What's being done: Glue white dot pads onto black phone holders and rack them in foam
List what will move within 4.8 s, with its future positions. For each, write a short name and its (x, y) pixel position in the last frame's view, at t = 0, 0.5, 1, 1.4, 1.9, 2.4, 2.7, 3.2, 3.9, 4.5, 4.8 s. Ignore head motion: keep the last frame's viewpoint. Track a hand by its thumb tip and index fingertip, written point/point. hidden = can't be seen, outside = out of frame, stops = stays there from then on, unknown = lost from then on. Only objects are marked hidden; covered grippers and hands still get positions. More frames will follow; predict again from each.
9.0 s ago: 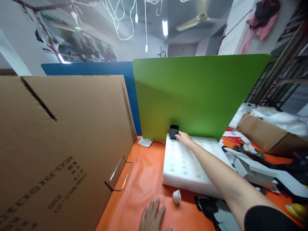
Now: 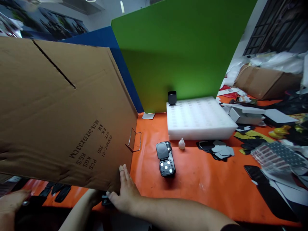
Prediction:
tall stack of black dotted phone holders: hidden hidden (135, 221) (146, 183) (167, 186) (207, 176) (207, 175) (209, 179) (210, 185) (212, 184) (212, 184)
black phone holder with white dots: hidden hidden hidden hidden hidden hidden hidden (232, 182) (231, 182) (229, 172) (229, 172)
right hand: (108, 197)/(122, 167) (108, 196)/(122, 169) (156, 201)/(158, 185) (186, 195)/(184, 181) (195, 188)/(187, 185) (221, 177)/(212, 175) (222, 174)/(216, 176) (226, 173)/(218, 172) (228, 174)/(222, 170) (221, 183)/(219, 172) (214, 176)/(217, 169)

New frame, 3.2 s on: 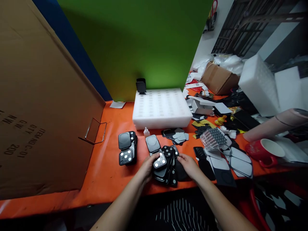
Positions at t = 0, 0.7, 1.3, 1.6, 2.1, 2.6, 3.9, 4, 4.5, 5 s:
tall stack of black dotted phone holders: (165, 163) (167, 167) (167, 167) (169, 167) (168, 168) (168, 169) (161, 165) stops
black phone holder with white dots: (179, 164) (180, 163) (178, 156) (178, 156) (178, 156) (178, 156) (178, 156) (178, 156) (180, 155) (177, 157)
left hand: (160, 154)/(162, 155) (152, 160)/(156, 160) (151, 163)/(155, 164) (153, 167)/(156, 167) (145, 166)/(147, 158) (146, 169)/(143, 157) (170, 188)/(173, 170) (168, 187)/(172, 168) (168, 186)/(172, 170) (188, 190)/(180, 166)
right hand: (178, 157)/(174, 156) (180, 157)/(177, 154) (172, 165)/(174, 156) (169, 160)/(174, 154) (164, 161)/(174, 149) (174, 151)/(171, 155) (167, 152)/(161, 160) (170, 160)/(163, 162) (177, 153)/(172, 151) (174, 147)/(171, 149)

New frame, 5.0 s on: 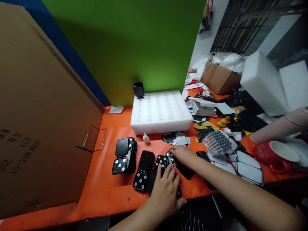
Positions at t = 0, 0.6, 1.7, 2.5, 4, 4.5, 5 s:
black folding phone holder: hidden hidden hidden hidden (155, 100) (138, 92) (139, 91)
black phone holder with white dots: (179, 164) (178, 164) (178, 164) (187, 169) (199, 166) stops
left hand: (191, 203)/(182, 174) (191, 197)/(183, 169) (173, 196)/(176, 182) (138, 179)/(137, 168) (134, 185)/(137, 195) unknown
right hand: (175, 153)/(173, 154) (177, 156)/(171, 152) (176, 160)/(175, 152) (192, 175)/(193, 165) (158, 97)/(157, 98) (135, 89)/(137, 90) (149, 101)/(150, 100)

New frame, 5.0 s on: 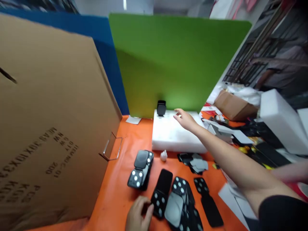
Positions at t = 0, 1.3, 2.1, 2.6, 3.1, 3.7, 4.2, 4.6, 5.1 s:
tall stack of black dotted phone holders: (180, 205) (180, 205) (188, 208) (187, 202) (187, 202) (187, 202) (187, 211) (187, 212) (188, 213)
small stack of black dotted phone holders: (161, 193) (163, 198) (163, 199) (162, 201) (155, 192) (148, 174) stops
black phone holder with white dots: hidden (203, 204) (209, 201) stops
black phone holder with white dots: hidden hidden hidden hidden hidden hidden (178, 203) (163, 202) (161, 200)
black phone holder with white dots: hidden hidden hidden hidden hidden hidden hidden (185, 207) (191, 203)
left hand: (152, 211)/(152, 208) (163, 201)/(158, 183) (187, 229)/(180, 204) (156, 203)/(152, 189) (153, 177)/(148, 169) (154, 178)/(148, 164) (181, 201)/(177, 200) (161, 200)/(158, 186) (179, 210)/(177, 195)
right hand: (175, 122)/(174, 120) (199, 195)/(197, 184) (195, 209)/(191, 196) (169, 199)/(167, 186) (159, 185)/(160, 177) (174, 193)/(169, 182) (192, 203)/(190, 191) (185, 208)/(188, 191) (188, 195)/(188, 189)

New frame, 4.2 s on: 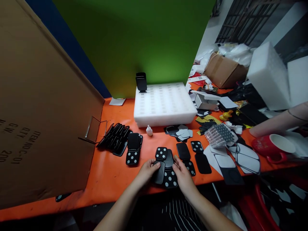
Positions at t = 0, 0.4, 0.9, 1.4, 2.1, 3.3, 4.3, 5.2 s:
tall stack of black dotted phone holders: (167, 169) (167, 170) (167, 170) (168, 170) (169, 165) (153, 163) (167, 163) (167, 162)
black phone holder with white dots: (160, 165) (147, 166) (145, 165) (145, 165) (145, 165) (142, 156) (140, 170) (140, 170)
black phone holder with white dots: hidden (166, 166) (172, 163) (180, 162) hidden (176, 162) (178, 161) (186, 143)
left hand: (162, 163)/(161, 163) (146, 164)/(143, 155) (160, 169)/(160, 159) (166, 172)/(158, 156) (162, 168)/(161, 158) (140, 156)/(143, 153) (172, 178)/(172, 159) (181, 180)/(181, 161)
right hand: (172, 163)/(173, 154) (167, 167)/(171, 154) (170, 157)/(172, 153) (178, 159)/(181, 150) (177, 161)/(173, 151) (146, 175)/(142, 165) (174, 164)/(180, 150) (186, 142)/(187, 136)

